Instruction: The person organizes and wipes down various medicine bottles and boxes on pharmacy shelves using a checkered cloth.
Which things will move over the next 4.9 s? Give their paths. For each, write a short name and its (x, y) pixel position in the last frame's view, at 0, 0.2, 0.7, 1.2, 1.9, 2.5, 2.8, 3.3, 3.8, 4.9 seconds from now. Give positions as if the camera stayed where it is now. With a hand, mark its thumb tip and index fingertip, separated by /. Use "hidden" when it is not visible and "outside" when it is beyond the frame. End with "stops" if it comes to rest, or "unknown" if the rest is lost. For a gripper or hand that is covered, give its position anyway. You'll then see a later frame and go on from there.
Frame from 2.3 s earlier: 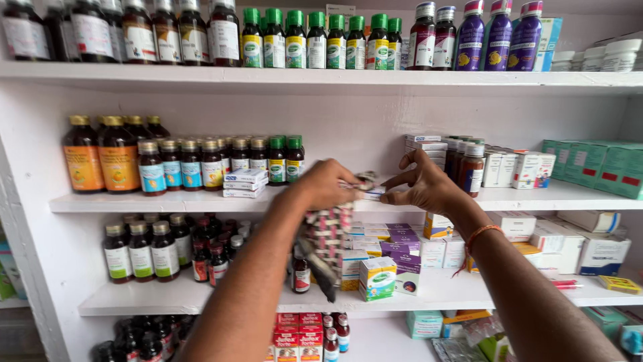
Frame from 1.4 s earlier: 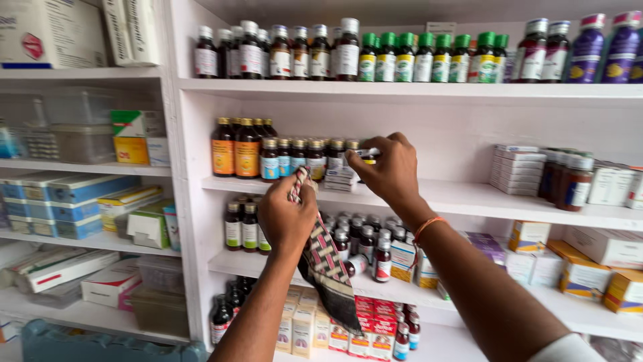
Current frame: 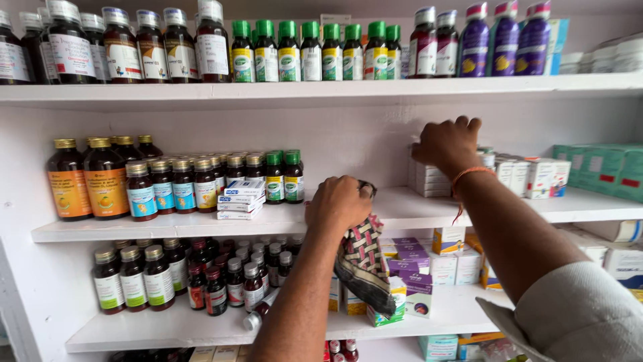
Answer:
checkered cloth: (364, 256) (361, 255) (364, 237) (349, 255) (366, 234) (349, 276) (373, 226) (301, 292) (321, 304) (312, 296)
small blue and white medicine box: hidden hidden (394, 202) (390, 211) (408, 145) (397, 161) (376, 165) (333, 173) (237, 168) (228, 170)
left hand: (367, 190)/(357, 196) (365, 194)/(359, 200) (358, 163)/(357, 146) (373, 209)/(363, 211) (369, 172)/(378, 179) (351, 215)/(354, 200) (374, 178)/(375, 172) (300, 216)/(299, 213) (320, 236)/(310, 209) (322, 220)/(311, 206)
right hand: (415, 151)/(431, 153) (414, 156)/(432, 153) (392, 214)/(408, 174) (400, 218)/(416, 177) (440, 150)/(419, 159) (422, 170)/(388, 180) (377, 227)/(398, 139) (340, 205)/(357, 156) (199, 172)/(230, 159) (220, 177)/(229, 160)

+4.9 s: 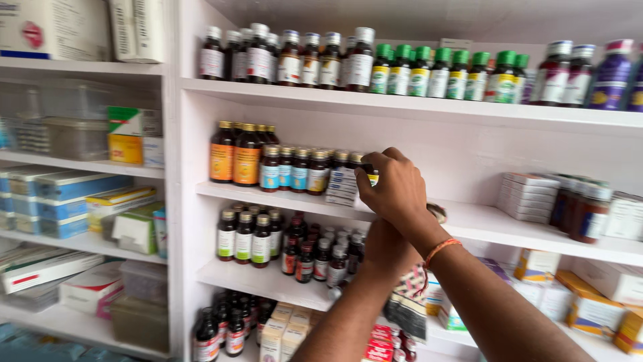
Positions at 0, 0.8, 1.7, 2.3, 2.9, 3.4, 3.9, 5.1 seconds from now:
checkered cloth: (412, 287) (431, 269) (431, 267) (431, 267) (479, 203) (474, 239) stops
bundle of red and white medicine boxes: (527, 197) (523, 208) (494, 198) (485, 203) (496, 212) (494, 205) (493, 199) (484, 197)
left hand: (431, 224)/(422, 211) (440, 220)/(426, 217) (438, 220)/(424, 218) (440, 216)/(425, 215) (473, 138)/(461, 143) (507, 182)/(499, 189) (493, 176)/(484, 183) (485, 170)/(480, 174)
right hand: (360, 175)/(366, 163) (544, 201)/(550, 205) (505, 186)/(518, 173) (501, 189)/(508, 183) (492, 202)/(500, 183) (500, 209)/(502, 190) (502, 200)/(508, 190) (497, 193)/(517, 171)

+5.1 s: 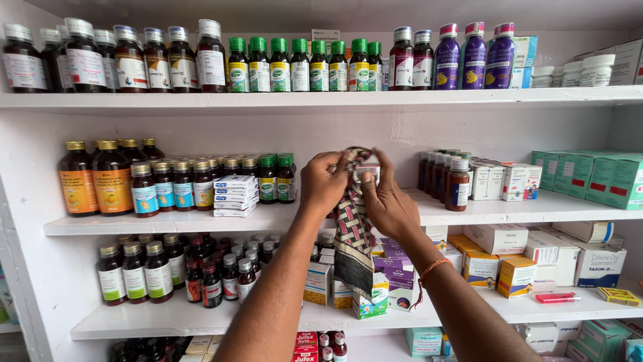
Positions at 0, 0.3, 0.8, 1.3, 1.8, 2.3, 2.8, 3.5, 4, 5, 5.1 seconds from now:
checkered cloth: (354, 223) (343, 213) (354, 227) (372, 220) (358, 223) (370, 237) (341, 214) (386, 221) (370, 217) (394, 219) (401, 225)
bundle of red and white medicine boxes: (370, 179) (357, 185) (403, 135) (488, 123) (484, 154) (400, 189) (433, 156) (450, 149) (460, 150) stops
left hand: (354, 154)/(353, 159) (314, 158)/(321, 162) (378, 207)/(374, 203) (381, 197)/(384, 182) (369, 199)/(378, 194) (383, 176)/(382, 169) (330, 157)/(330, 155) (410, 195)/(410, 196) (399, 189)/(402, 179) (411, 195)/(403, 171) (419, 190)/(404, 176)
right hand: (369, 175)/(385, 151) (357, 198)/(370, 166) (404, 151)/(424, 108) (498, 144)/(485, 100) (493, 169)/(510, 117) (397, 204)/(398, 151) (435, 170)/(454, 122) (449, 169)/(478, 126) (459, 172)/(493, 126) (456, 177)/(486, 130) (459, 173)/(488, 127)

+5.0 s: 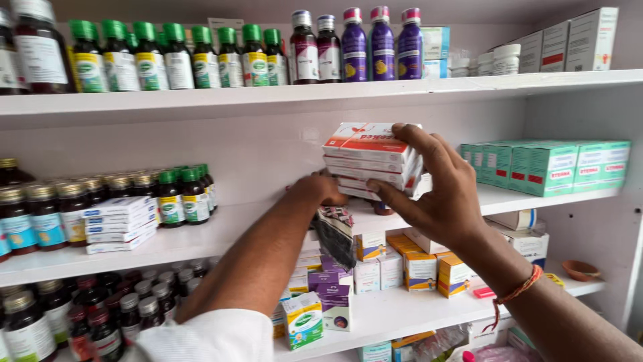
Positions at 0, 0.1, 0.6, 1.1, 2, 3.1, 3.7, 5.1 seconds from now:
checkered cloth: (335, 231) (341, 238) (307, 250) (358, 216) (285, 295) (223, 292) (235, 255) (176, 259)
bundle of red and white medicine boxes: (374, 161) (380, 162) (371, 153) (362, 154) (338, 161) (320, 169) (302, 200) (290, 205)
left hand: (350, 204)/(342, 177) (356, 199)/(341, 182) (317, 191)/(333, 186) (353, 198)/(355, 186) (317, 256)/(345, 262) (253, 221)/(275, 218) (249, 179)/(255, 167) (159, 179)/(168, 158)
right hand: (377, 188)/(404, 130) (381, 183)/(406, 127) (373, 177)/(410, 123) (364, 183)/(401, 132) (341, 179)/(377, 124) (325, 178)/(356, 130) (301, 210)/(331, 162) (302, 244)/(307, 169)

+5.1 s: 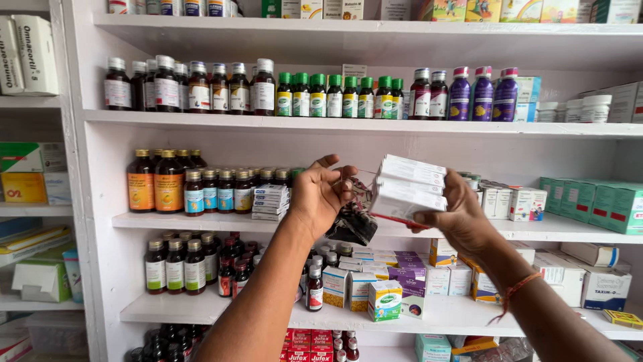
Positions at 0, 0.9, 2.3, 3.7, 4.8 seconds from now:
checkered cloth: (354, 216) (354, 216) (353, 206) (372, 196) (274, 231)
flat red and white medicine box: hidden hidden hidden (400, 180) (342, 199)
left hand: (328, 168)/(329, 156) (333, 189)/(332, 179) (337, 182)/(342, 176) (389, 187)/(381, 163) (266, 216)/(270, 211)
right hand: (418, 214)/(418, 172) (432, 196)/(421, 187) (392, 193)/(403, 176) (379, 206)/(408, 165) (336, 209)/(349, 200)

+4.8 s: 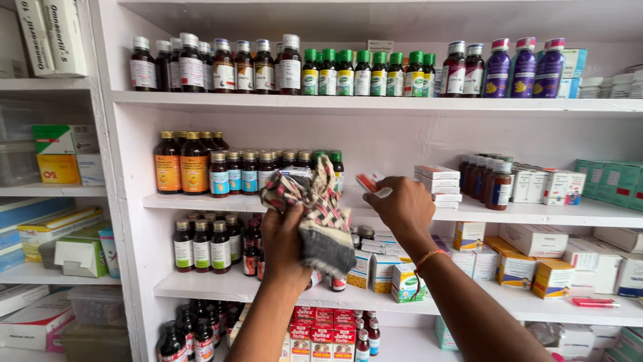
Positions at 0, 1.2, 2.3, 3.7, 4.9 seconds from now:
checkered cloth: (316, 216) (408, 152) (331, 172) (334, 178) (395, 165)
flat red and white medicine box: hidden (422, 181) (377, 184) (373, 192) hidden
left hand: (298, 202)/(302, 196) (416, 153)/(412, 131) (334, 162)/(333, 161) (334, 174)/(334, 172) (397, 175)/(391, 160)
right hand: (366, 195)/(378, 186) (408, 191)/(432, 155) (365, 190)/(383, 178) (362, 195)/(377, 187) (398, 208)/(431, 179)

